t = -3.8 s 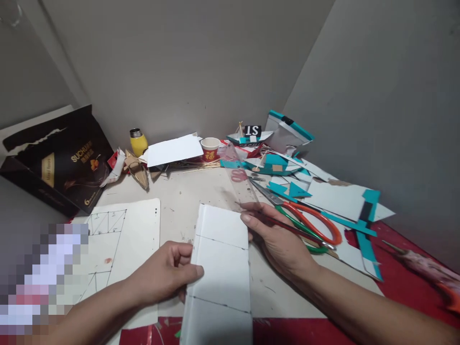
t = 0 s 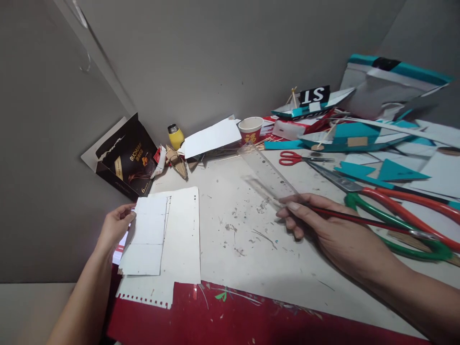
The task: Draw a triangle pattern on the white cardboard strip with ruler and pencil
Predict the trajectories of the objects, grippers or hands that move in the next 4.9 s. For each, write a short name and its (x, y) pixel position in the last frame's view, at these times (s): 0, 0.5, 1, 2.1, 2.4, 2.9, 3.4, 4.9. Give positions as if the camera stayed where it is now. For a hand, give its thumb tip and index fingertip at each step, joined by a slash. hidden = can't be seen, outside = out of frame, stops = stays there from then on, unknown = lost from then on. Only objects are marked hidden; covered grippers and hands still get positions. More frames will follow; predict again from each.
white cardboard strip: hidden hidden hidden (264, 270) (260, 275) (278, 268) (282, 264) (282, 264)
clear plastic ruler: (273, 179) (273, 181) (271, 180) (286, 179) (280, 179) (276, 180) hidden (275, 197)
red pencil: (359, 220) (363, 222) (363, 222) (367, 224) (365, 226) (351, 225) hidden (370, 205)
right hand: (283, 202)/(281, 204) (283, 203)/(280, 205) (283, 203)/(282, 206) (294, 201)/(290, 203) (292, 205)/(288, 205) (290, 208)/(290, 209) unknown

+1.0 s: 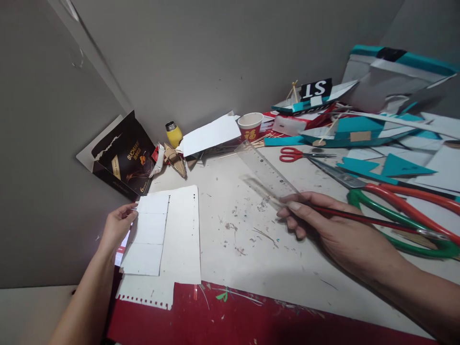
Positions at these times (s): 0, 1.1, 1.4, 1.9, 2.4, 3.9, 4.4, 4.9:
white cardboard strip: hidden (265, 270) (261, 274) (279, 267) (284, 263) stops
clear plastic ruler: (272, 178) (287, 177) (281, 177) (277, 178) hidden (275, 195) (277, 192) (278, 192)
red pencil: (367, 220) (371, 223) (369, 224) (355, 224) hidden (373, 202) (370, 206) (367, 204)
right hand: (284, 202)/(282, 204) (296, 199)/(291, 201) (293, 203)/(289, 203) (292, 206)/(291, 207) unknown

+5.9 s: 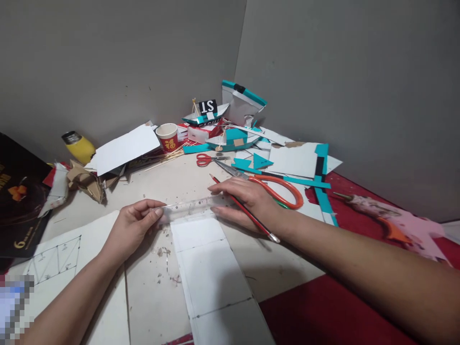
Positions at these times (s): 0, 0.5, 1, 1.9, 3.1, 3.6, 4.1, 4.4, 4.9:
clear plastic ruler: (195, 207) (199, 204) (210, 220) (212, 221) (214, 220) (210, 219) (211, 218) (213, 218) (209, 221)
red pencil: (246, 210) (261, 216) (268, 231) (265, 234) (235, 251) (227, 249) (298, 210) (307, 200) (261, 237)
large scissors with green and orange handles: (273, 189) (273, 189) (273, 189) (273, 189) (273, 189) (273, 189) (260, 191) (270, 185) (270, 185)
left hand: (165, 210)/(166, 210) (146, 204)/(149, 197) (219, 284)/(215, 243) (212, 293)/(210, 246) (214, 294)/(211, 244) (207, 289)/(206, 244) stops
right hand: (213, 209)/(209, 193) (222, 212)/(214, 200) (233, 230)/(224, 216) (232, 226)/(225, 216) (245, 280)/(228, 271) (235, 274)/(221, 267) (271, 202)/(265, 195) (283, 190)/(276, 185) (234, 230)/(225, 217)

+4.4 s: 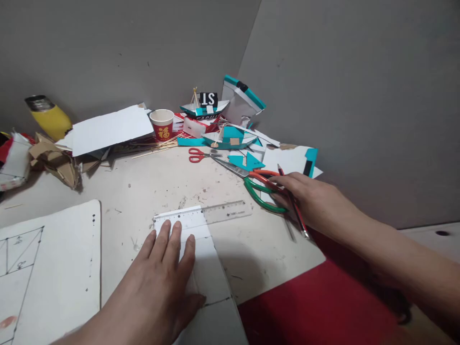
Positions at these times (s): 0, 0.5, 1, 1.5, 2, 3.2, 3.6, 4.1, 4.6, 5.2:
clear plastic ruler: (203, 215) (199, 218) (200, 218) (201, 218) (201, 217) (195, 221) stops
red pencil: (293, 203) (251, 237) (250, 234) (249, 236) (251, 236) (201, 172) stops
left hand: (191, 288)/(194, 242) (191, 290)/(195, 242) (189, 296)/(194, 242) (203, 297)/(196, 241) (191, 296)/(197, 238) (192, 293)/(197, 238) (205, 298)/(199, 238) (199, 294)/(197, 239) (198, 294)/(197, 239) (203, 296)/(198, 237)
right hand: (273, 192)/(266, 187) (225, 228)/(216, 215) (225, 221)/(216, 214) (225, 221)/(214, 214) (226, 221)/(215, 214) (171, 194)/(184, 204) (171, 197)/(185, 206) stops

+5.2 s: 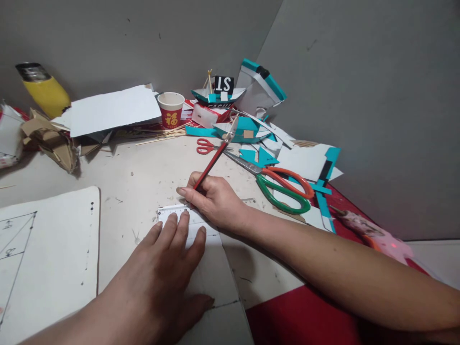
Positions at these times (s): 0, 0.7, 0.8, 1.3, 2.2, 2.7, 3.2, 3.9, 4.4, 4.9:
clear plastic ruler: (201, 218) (200, 217) (201, 218) (204, 219) (193, 233) (191, 232) (191, 231) (187, 231) (189, 227) (182, 212)
red pencil: (212, 162) (212, 162) (212, 162) (252, 182) (224, 200) (226, 198) (230, 197) (229, 192) (232, 192) (227, 194)
left hand: (206, 295)/(204, 233) (200, 292)/(203, 235) (198, 290)/(202, 234) (200, 288)/(202, 241) (186, 252)/(172, 237) (186, 253)/(168, 237) (187, 255)/(166, 238) (181, 255)/(169, 236) (174, 238)/(177, 227) (157, 222)/(170, 204)
right hand: (177, 190)/(191, 200) (178, 191)/(192, 200) (178, 189)/(192, 199) (204, 158)/(196, 169) (186, 172)/(192, 167) (183, 174)/(187, 168) (184, 173)/(186, 167) (191, 172)/(188, 166) (190, 171)/(188, 164) (191, 175)/(192, 165)

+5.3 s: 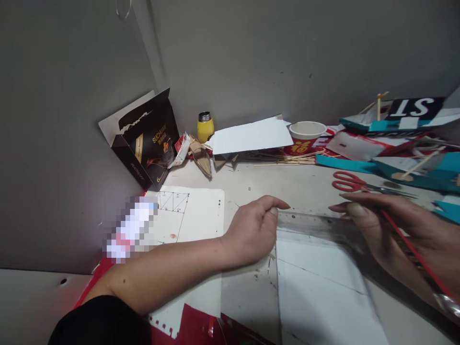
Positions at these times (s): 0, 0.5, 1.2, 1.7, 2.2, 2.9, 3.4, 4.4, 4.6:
clear plastic ruler: (320, 228) (314, 225) (307, 221) (298, 217) (304, 202) (336, 167) (402, 245) (389, 268) (391, 270)
red pencil: (410, 247) (403, 258) (402, 260) (362, 252) (374, 240) (439, 227) hidden outside outside
left hand: (273, 209)/(290, 210) (266, 204)/(282, 205) (264, 200)/(275, 201) (259, 195)/(268, 196) (267, 184)/(268, 182) (274, 190)/(269, 177) (275, 187)/(273, 176) (381, 261)/(381, 272) (373, 257)/(374, 259)
right hand: (349, 208)/(340, 198) (343, 214)/(337, 204) (336, 216)/(330, 207) (321, 235)/(318, 212) (332, 216)/(326, 201) (362, 185)/(350, 180) outside outside outside

